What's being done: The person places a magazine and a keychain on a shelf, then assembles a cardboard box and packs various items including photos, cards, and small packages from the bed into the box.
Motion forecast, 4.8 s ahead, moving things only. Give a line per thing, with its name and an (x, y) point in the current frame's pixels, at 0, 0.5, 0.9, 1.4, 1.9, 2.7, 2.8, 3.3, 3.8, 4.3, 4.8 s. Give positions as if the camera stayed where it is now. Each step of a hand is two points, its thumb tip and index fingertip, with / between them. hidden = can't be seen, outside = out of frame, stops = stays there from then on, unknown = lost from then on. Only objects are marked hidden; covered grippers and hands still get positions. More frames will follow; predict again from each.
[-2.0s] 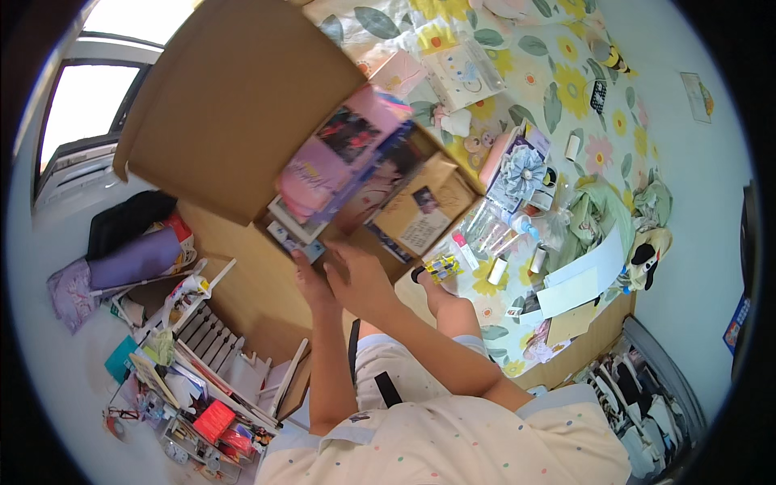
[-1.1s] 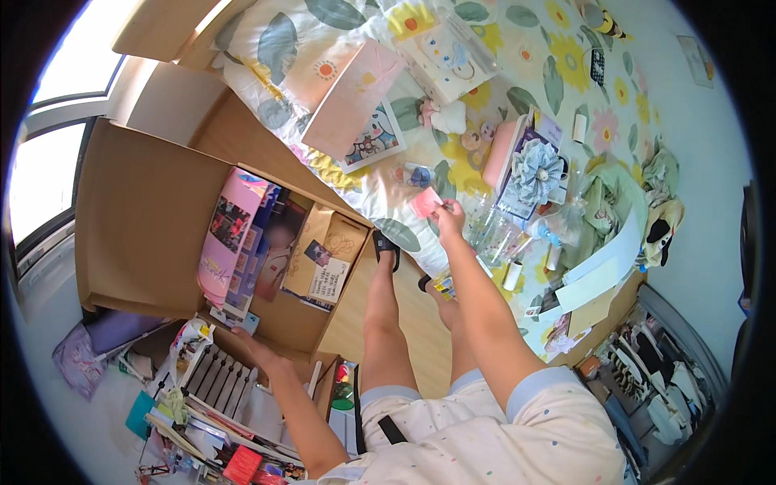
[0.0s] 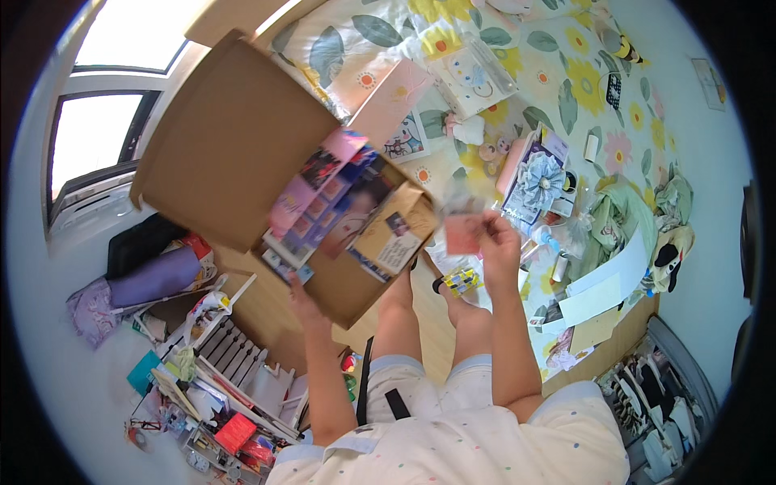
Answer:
brown cardboard box with hinged lid: (291, 188) (343, 146) (300, 162) (269, 167) (273, 161) (318, 156) (322, 176) (312, 390) (310, 467) outside outside
small pink card pack: (463, 234) (376, 274) (406, 461) stops
small clear packet with blue item: (461, 206) (367, 250) (302, 250) stops
beige round badge in clear sleeve: (487, 153) (487, 153) (487, 153) (487, 153) (504, 143) (383, 279) (385, 294) (385, 406) hidden hidden hidden
blue portrait badge in clear sleeve: (502, 145) (502, 145) (502, 145) (502, 145) (513, 152) (404, 325) (404, 351) outside outside outside outside
left hand: (290, 272)/(305, 268) (327, 253)/(344, 245) (283, 259)/(297, 244) (265, 256)/(269, 251) (269, 239)/(276, 238) (329, 274)/(334, 270) (339, 300)/(345, 289) (368, 434)/(365, 417) (369, 479)/(366, 467) outside outside/(399, 483)
right hand: (467, 220)/(465, 217) (384, 276)/(398, 256) (451, 266)/(447, 258) (488, 158)/(486, 166) (504, 151)/(503, 155) (413, 284)/(419, 277) (411, 304)/(421, 293) (454, 454)/(460, 447) outside outside outside

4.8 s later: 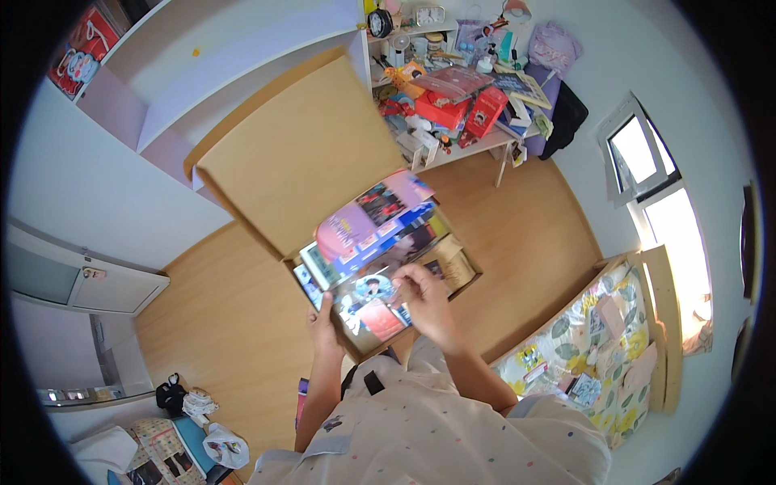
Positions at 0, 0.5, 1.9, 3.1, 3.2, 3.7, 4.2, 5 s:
brown cardboard box with hinged lid: (339, 212) (285, 225) (300, 230) (399, 188) (407, 187) (417, 182) (429, 176) (443, 252)
blue portrait badge in clear sleeve: (375, 287) (446, 136) hidden hidden hidden hidden hidden hidden
left hand: (326, 294)/(326, 292) (295, 296)/(305, 288) (311, 288)/(322, 288) (331, 238)/(326, 224) (335, 226)/(329, 215) (339, 197)/(334, 186) (393, 209)/(362, 175) (406, 208)/(396, 183)
right hand: (396, 281)/(396, 279) (460, 173)/(457, 172) (444, 107)/(435, 104) (461, 216)/(470, 182) (468, 217)/(480, 181) (479, 216)/(491, 176) (496, 220)/(509, 188) (505, 235)/(515, 224)

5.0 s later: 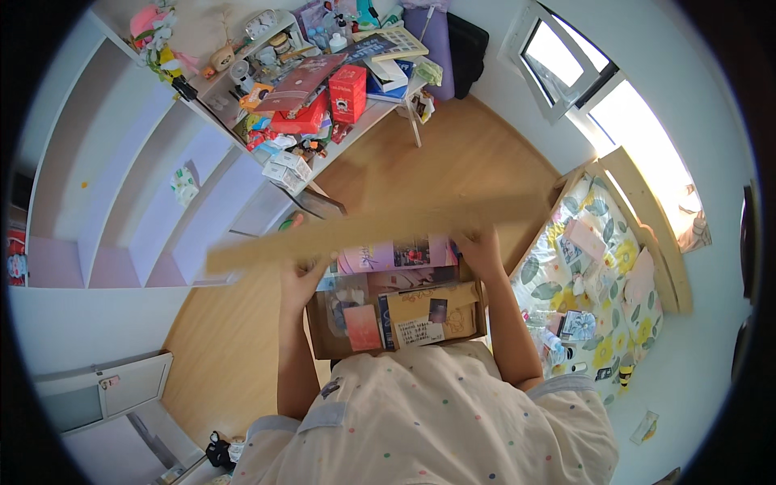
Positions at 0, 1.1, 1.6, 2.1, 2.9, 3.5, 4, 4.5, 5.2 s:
brown cardboard box with hinged lid: (390, 279) (391, 288) (345, 263) (307, 287) (319, 290) (313, 293) (310, 303) (305, 306) (298, 312)
left hand: (329, 250)/(307, 224) (323, 312)/(320, 285) (291, 322)/(282, 315) (251, 352)/(239, 342) (257, 318)/(230, 313) (256, 330)/(220, 321) (250, 334)/(227, 331) (220, 325)/(221, 332) (226, 323)/(224, 325)
right hand: (452, 227)/(459, 209) (471, 242)/(441, 230) (457, 214)/(440, 209) (374, 219)/(367, 187) (372, 174)/(374, 177) (373, 170)/(377, 184) (363, 180)/(349, 184) (354, 184)/(343, 185) (317, 238)/(316, 212)

